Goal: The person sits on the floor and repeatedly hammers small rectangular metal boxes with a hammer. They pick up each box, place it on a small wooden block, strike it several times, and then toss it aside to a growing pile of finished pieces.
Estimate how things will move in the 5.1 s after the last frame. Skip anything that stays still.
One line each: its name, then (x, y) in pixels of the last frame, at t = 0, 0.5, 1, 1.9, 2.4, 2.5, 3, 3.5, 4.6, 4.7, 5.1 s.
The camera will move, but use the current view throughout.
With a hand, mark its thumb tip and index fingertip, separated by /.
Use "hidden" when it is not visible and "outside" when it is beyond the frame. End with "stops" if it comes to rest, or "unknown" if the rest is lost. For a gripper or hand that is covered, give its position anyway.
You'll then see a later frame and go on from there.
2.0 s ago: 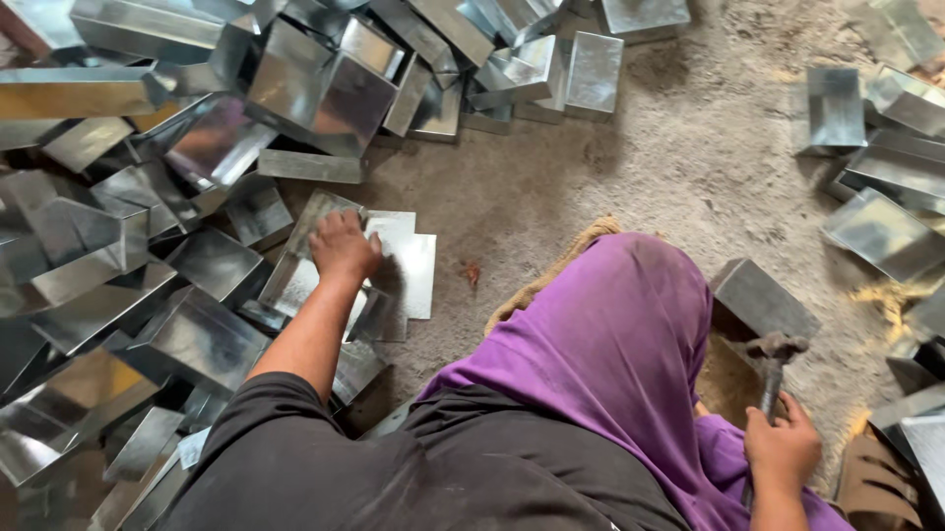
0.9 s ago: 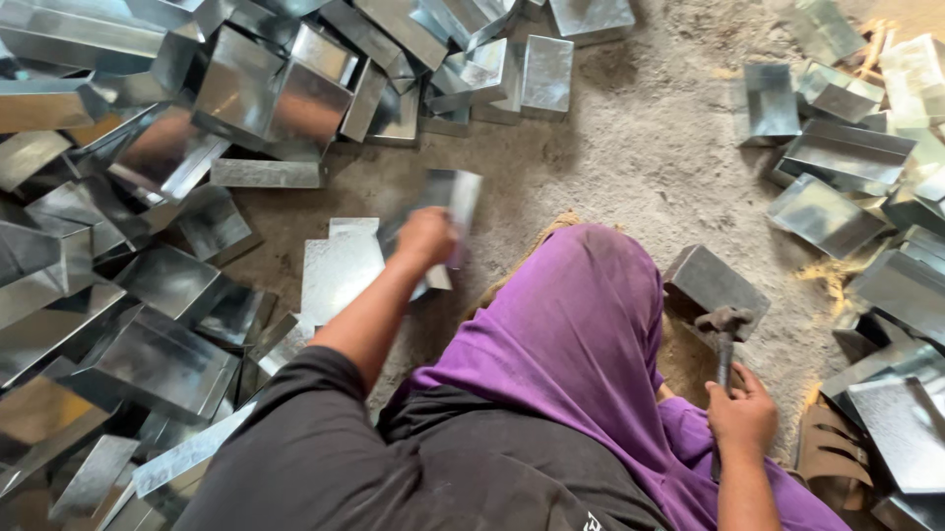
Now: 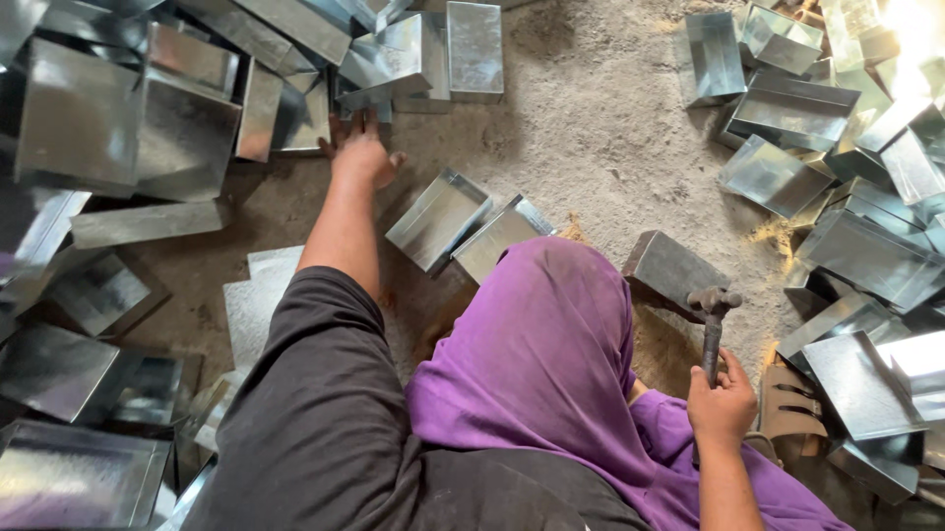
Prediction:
ball-peen hammer: (712, 333) (725, 340) (713, 343) (687, 357) (775, 362) (791, 374) (809, 364) (768, 335) (771, 357) (787, 363) outside
rectangular sheet-metal box: (365, 103) (394, 167) (393, 186) (638, 261) (655, 270) (656, 270) (648, 276) (650, 279) (651, 262) (688, 253) (697, 248)
left hand: (403, 157)/(372, 109) (442, 231)/(414, 229) (403, 234)/(351, 158) (659, 234)/(658, 234) (624, 309)/(684, 233) (618, 301)/(685, 233) (612, 304)/(678, 245) (611, 308)/(675, 248) (646, 288)/(658, 201) (656, 296)/(683, 198) (662, 298)/(688, 205)
right hand: (695, 368)/(722, 349) (702, 373)/(727, 356) (692, 373)/(721, 358) (665, 381)/(686, 368) (733, 396)/(768, 389) (741, 400)/(777, 399) (757, 395)/(794, 395) (732, 374)/(763, 363) (734, 392)/(769, 379) (747, 401)/(787, 387) (914, 502)/outside

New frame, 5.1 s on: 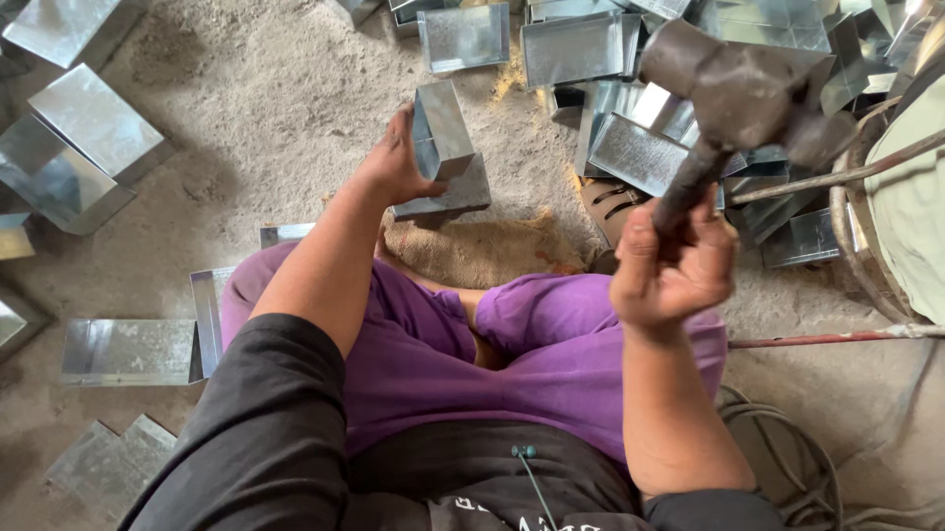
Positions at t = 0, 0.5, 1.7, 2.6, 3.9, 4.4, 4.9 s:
ball-peen hammer: (712, 148) (520, 165) (536, 176) (666, 111) (567, 124) (554, 180) (483, 199)
rectangular sheet-metal box: (440, 133) (448, 133) (413, 186) (477, 162) (469, 167) (434, 138) (435, 133)
left hand: (448, 194)/(406, 103) (453, 195)/(409, 101) (421, 196)/(396, 125) (449, 159)/(447, 127) (442, 164)/(439, 133) (416, 152)/(386, 87) (396, 157)/(396, 150)
right hand: (631, 221)/(668, 199) (532, 223)/(542, 194) (533, 222)/(548, 196) (658, 202)/(694, 164) (566, 187)/(585, 149) (564, 230)/(578, 202) (510, 230)/(512, 204)

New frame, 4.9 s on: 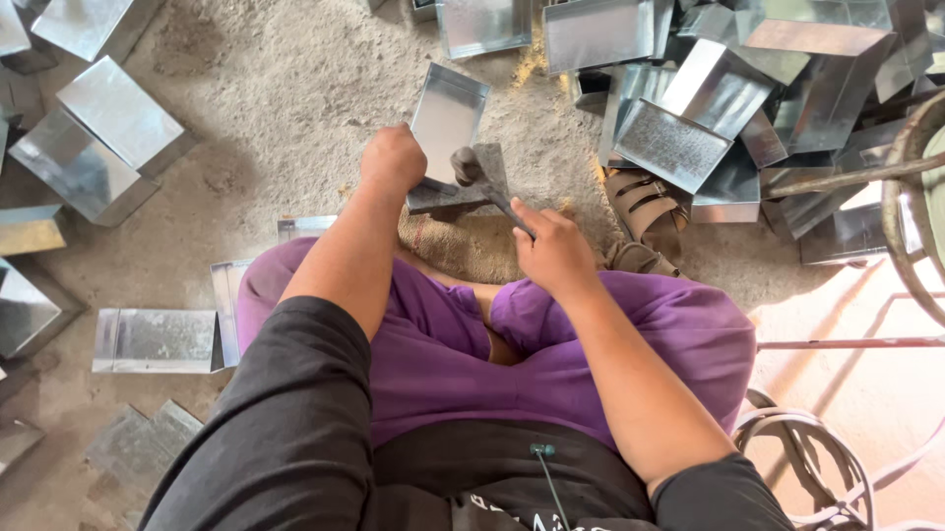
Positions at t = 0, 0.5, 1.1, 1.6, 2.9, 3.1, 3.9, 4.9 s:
ball-peen hammer: (490, 192) (496, 188) (517, 195) (567, 166) (541, 163) (568, 155) (547, 166) (536, 179)
rectangular sheet-metal box: (446, 124) (441, 128) (448, 139) (480, 149) (442, 156) (438, 155) (434, 151) (402, 169)
left hand: (406, 149)/(407, 141) (403, 152)/(404, 141) (464, 161)/(484, 157) (453, 129)/(443, 125) (443, 151)/(460, 146) (444, 146)/(459, 145) (462, 165)/(455, 117) (409, 139)/(418, 143)
right hand: (518, 224)/(520, 197) (514, 227)/(515, 198) (534, 237)/(538, 213) (568, 216)/(580, 194) (560, 209)/(571, 188) (566, 209)/(578, 189) (550, 217)/(562, 193) (545, 225)/(555, 198)

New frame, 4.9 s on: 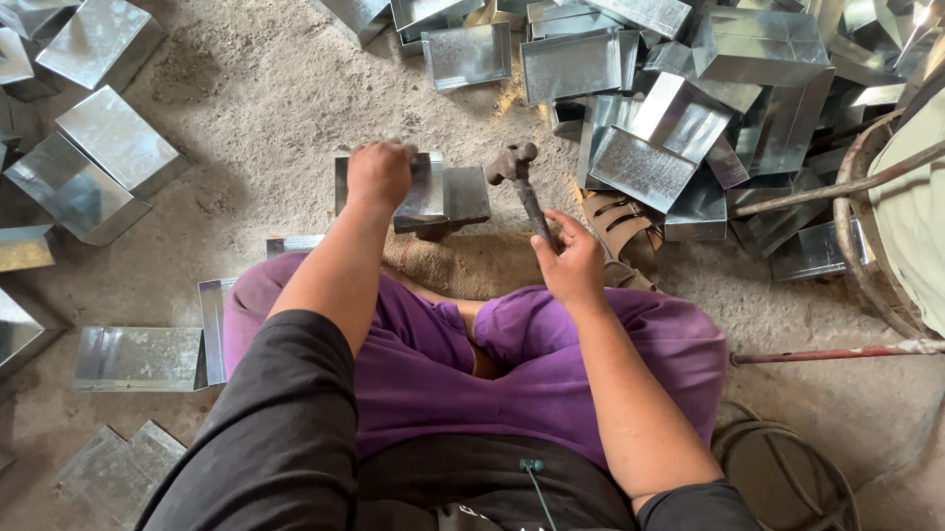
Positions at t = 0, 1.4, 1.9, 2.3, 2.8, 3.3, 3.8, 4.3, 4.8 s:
ball-peen hammer: (526, 195) (498, 189) (732, 170) (541, 166) (843, 203) (570, 152) (599, 138) (518, 188) (553, 188)
rectangular sheet-metal box: (396, 186) (412, 170) (400, 200) (404, 213) (454, 135) (454, 140) (402, 196) (403, 206) (428, 184)
left hand: (403, 157)/(411, 161) (418, 223)/(425, 134) (417, 176)/(375, 160) (428, 213)/(404, 194) (464, 195)/(418, 101) (458, 203)/(417, 110) (424, 179)/(398, 158) (425, 194)/(394, 146) (418, 168)/(398, 137)
right hand: (535, 238)/(544, 212) (516, 234)/(525, 205) (641, 226)/(662, 229) (548, 217)/(563, 190) (723, 246)/(763, 238) (557, 221)/(568, 208) (589, 212)/(601, 196) (524, 230)/(538, 203) (545, 228)/(563, 198)

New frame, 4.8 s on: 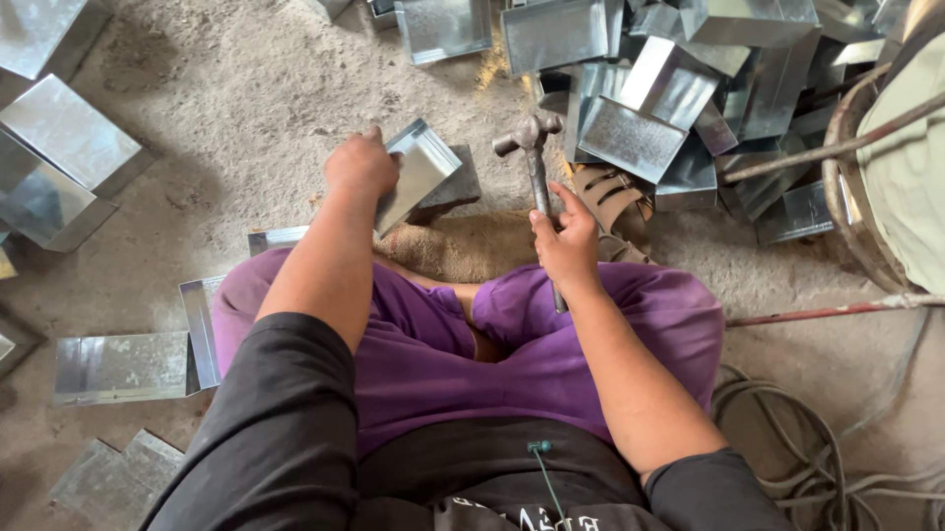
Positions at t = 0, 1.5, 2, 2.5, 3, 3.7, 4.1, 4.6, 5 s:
ball-peen hammer: (537, 174) (566, 171) (543, 162) (478, 190) (496, 201) (495, 228) (491, 226) (515, 238) (515, 238)
rectangular sheet-metal box: (411, 176) (447, 196) (415, 143) (411, 143) (408, 155) (420, 124) (417, 123) (474, 157) (722, 40)
left hand: (399, 159)/(376, 128) (442, 160)/(454, 156) (380, 138)/(375, 120) (378, 140)/(375, 129) (377, 150)/(370, 134) (405, 129)/(409, 116) (388, 119)/(367, 85) (450, 145)/(434, 106) (456, 138)/(436, 114)
right hand: (532, 215)/(548, 184) (564, 220)/(581, 183) (551, 232)/(563, 199) (499, 239)/(502, 210) (507, 240)/(515, 217) (496, 254)/(501, 238) (491, 265)/(499, 259) (514, 206)/(501, 189) (733, 107)/(702, 102)

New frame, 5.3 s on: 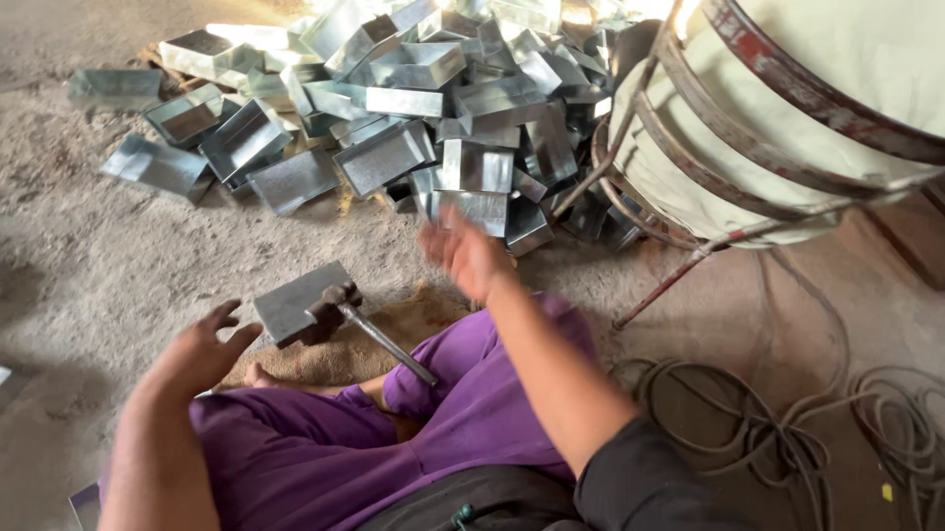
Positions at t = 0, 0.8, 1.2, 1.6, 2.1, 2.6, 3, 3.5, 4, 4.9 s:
ball-peen hammer: (369, 327) (369, 327) (354, 334) (345, 330) (335, 326) (304, 274) (273, 312) (282, 288) (276, 301) (348, 281)
rectangular sheet-metal box: hidden (119, 486) (98, 513) (74, 506) (205, 296) (237, 311) (244, 302) (252, 310) (239, 327) (275, 324)
left hand: (258, 324)/(232, 295) (180, 506)/(124, 505) (144, 500)/(135, 507) (125, 498)/(119, 505) (170, 346)/(171, 349) (265, 352)/(225, 275) (257, 348)/(229, 271) (264, 335)/(225, 272) (246, 311)/(213, 306) (253, 309)/(252, 296)
right hand: (452, 211)/(429, 220) (402, 323)/(399, 308) (391, 340)/(392, 309) (385, 351)/(381, 320) (378, 344)/(376, 340) (365, 338)/(366, 303) (363, 349)/(358, 323) (373, 334)/(373, 310) (355, 341)/(355, 322) (392, 330)/(388, 329)

